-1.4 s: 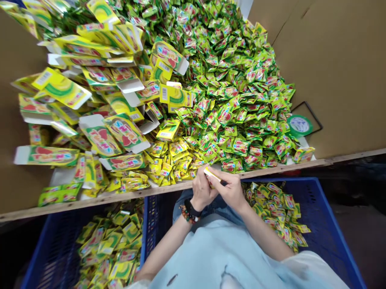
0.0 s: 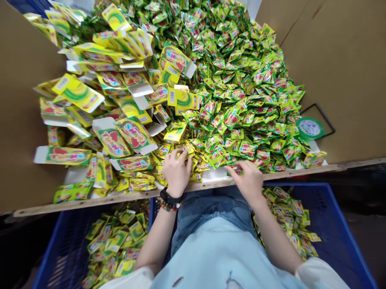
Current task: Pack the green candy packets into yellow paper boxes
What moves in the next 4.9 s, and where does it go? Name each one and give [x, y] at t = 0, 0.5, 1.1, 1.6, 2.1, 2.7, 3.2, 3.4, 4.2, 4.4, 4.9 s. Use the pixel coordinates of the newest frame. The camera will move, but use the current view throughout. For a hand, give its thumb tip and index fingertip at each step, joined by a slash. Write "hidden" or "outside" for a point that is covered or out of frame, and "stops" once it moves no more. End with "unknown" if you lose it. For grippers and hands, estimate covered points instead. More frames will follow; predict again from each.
yellow paper box: [176, 132] [176, 132] [176, 132] [174, 134] [206, 158] [226, 179] [221, 179] [222, 176] [218, 173] [220, 176] [222, 175]
green candy packet: hidden [226, 163] [217, 167] [234, 167] [238, 156] [231, 171] hidden hidden hidden hidden hidden
left hand: [190, 157]/[188, 153] [187, 157]/[189, 154] [209, 167]/[211, 164] [192, 147]/[185, 137] [192, 163]/[194, 156] [227, 182]/[223, 168] [227, 182]/[218, 169] [228, 184]/[219, 169] [221, 180]/[217, 164] [221, 179]/[216, 164] [226, 185]/[223, 166]
right hand: [231, 167]/[234, 169] [220, 162]/[224, 159] [224, 165]/[220, 169] [227, 165]/[228, 161] [242, 154]/[240, 149] [235, 171]/[223, 169] [227, 176]/[236, 155] [220, 180]/[214, 166] [219, 181]/[216, 163] [217, 181]/[215, 164] [222, 185]/[213, 175]

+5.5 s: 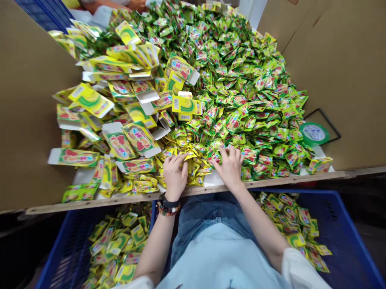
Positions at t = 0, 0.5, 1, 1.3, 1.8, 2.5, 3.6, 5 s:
yellow paper box: [141, 139] [141, 139] [141, 139] [167, 149] [221, 182] [222, 182] hidden hidden
green candy packet: [218, 157] [214, 167] [230, 174] [235, 170] [226, 175] hidden hidden hidden
left hand: [185, 161]/[188, 156] [208, 166]/[211, 164] [141, 150]/[141, 129] [169, 157]/[173, 141] [226, 183]/[221, 169] [229, 188]/[218, 173] [196, 177]/[193, 162] [144, 174]/[152, 164]
right hand: [213, 158]/[217, 150] [214, 163]/[213, 163] [231, 170]/[228, 167] [237, 166]/[235, 163] [229, 172]/[221, 171] [222, 177]/[226, 156] [250, 189]/[244, 181] [224, 175]/[224, 172]

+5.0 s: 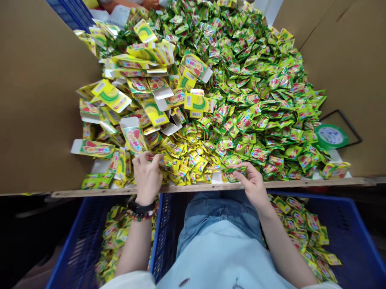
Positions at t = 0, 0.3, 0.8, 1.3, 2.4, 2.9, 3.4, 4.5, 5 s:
yellow paper box: [151, 160] [174, 170] [198, 169] [227, 177] [225, 181] hidden hidden hidden hidden
yellow paper box: [134, 136] [134, 136] [134, 136] [134, 136] [134, 136] [134, 136] [134, 136] [215, 170] [229, 182]
green candy packet: [233, 173] [197, 190] [231, 182] [230, 171] hidden hidden hidden hidden hidden
green candy packet: hidden hidden hidden hidden hidden hidden [236, 162] [244, 171] [230, 175]
left hand: [155, 167]/[163, 158] [183, 172]/[190, 169] [216, 171]/[204, 159] [229, 179]/[227, 169] [227, 184]/[223, 170] [225, 182]/[217, 168] [193, 161]/[195, 160] [217, 174]/[212, 159] [234, 182]/[229, 171]
right hand: [234, 172]/[233, 170] [204, 190]/[197, 193] [232, 183]/[226, 181] [232, 172]/[225, 167] [225, 182]/[220, 171] [259, 194]/[253, 186] [236, 163]/[229, 160] [242, 172]/[245, 159] [235, 172]/[228, 173]

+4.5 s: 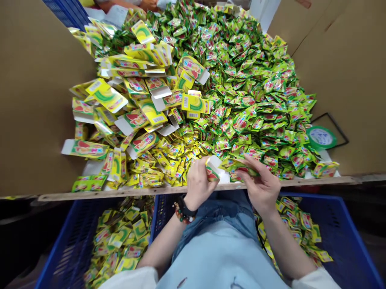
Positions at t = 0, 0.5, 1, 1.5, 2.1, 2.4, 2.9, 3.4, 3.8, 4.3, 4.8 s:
yellow paper box: [212, 170] [226, 183] [223, 180] [222, 179] [222, 181] [220, 183] [230, 183] hidden hidden hidden hidden
green candy packet: [241, 171] [227, 176] hidden hidden hidden hidden hidden hidden hidden hidden hidden
green candy packet: hidden hidden hidden hidden hidden hidden hidden [241, 149] [223, 169] [238, 174] [231, 178]
left hand: [214, 175]/[209, 159] [230, 183]/[226, 171] [229, 184]/[219, 170] [226, 183]/[221, 168] [225, 184]/[218, 168] [221, 185]/[218, 172] [235, 195]/[225, 172] [193, 164]/[193, 161] [213, 166]/[213, 164] [167, 151]/[163, 147] [146, 149]/[146, 140]
right hand: [238, 172]/[241, 159] [232, 173]/[224, 173] [229, 178]/[234, 161] [223, 179]/[217, 170] [218, 186]/[215, 168] [218, 187]/[210, 176] [241, 196]/[229, 185] [239, 154]/[232, 147] [224, 168]/[224, 169] [234, 170]/[235, 167] [231, 176]/[232, 173]

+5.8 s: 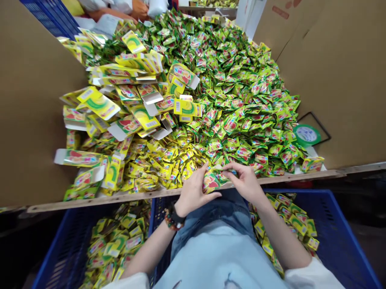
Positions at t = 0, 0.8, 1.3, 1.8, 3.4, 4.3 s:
green candy packet: hidden hidden hidden hidden [212, 183] [220, 176]
left hand: [210, 190]/[209, 167] [221, 186]/[216, 170] [221, 189]/[214, 174] [217, 187]/[213, 173] [204, 180]/[215, 162] unknown
right hand: [226, 171]/[221, 171] [219, 179]/[210, 176] [212, 185]/[206, 174] [214, 187]/[208, 176] [211, 180]/[204, 183] [220, 174]/[220, 171]

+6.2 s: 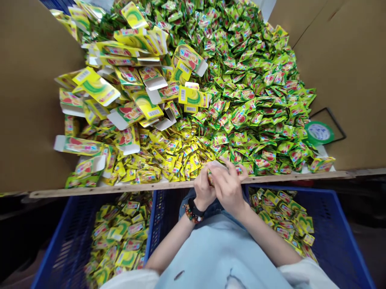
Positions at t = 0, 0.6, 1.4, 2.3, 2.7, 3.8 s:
green candy packet: hidden hidden hidden [225, 145] [214, 162] [231, 163]
left hand: [216, 176]/[212, 164] [219, 180]/[211, 164] [212, 183]/[211, 168] [188, 163]/[190, 161] [208, 166]/[203, 164] [207, 146]/[206, 143]
right hand: [214, 174]/[205, 166] [211, 181]/[206, 169] [211, 185]/[205, 171] [222, 145]/[219, 144] [215, 162]/[219, 161] [232, 163]/[232, 157]

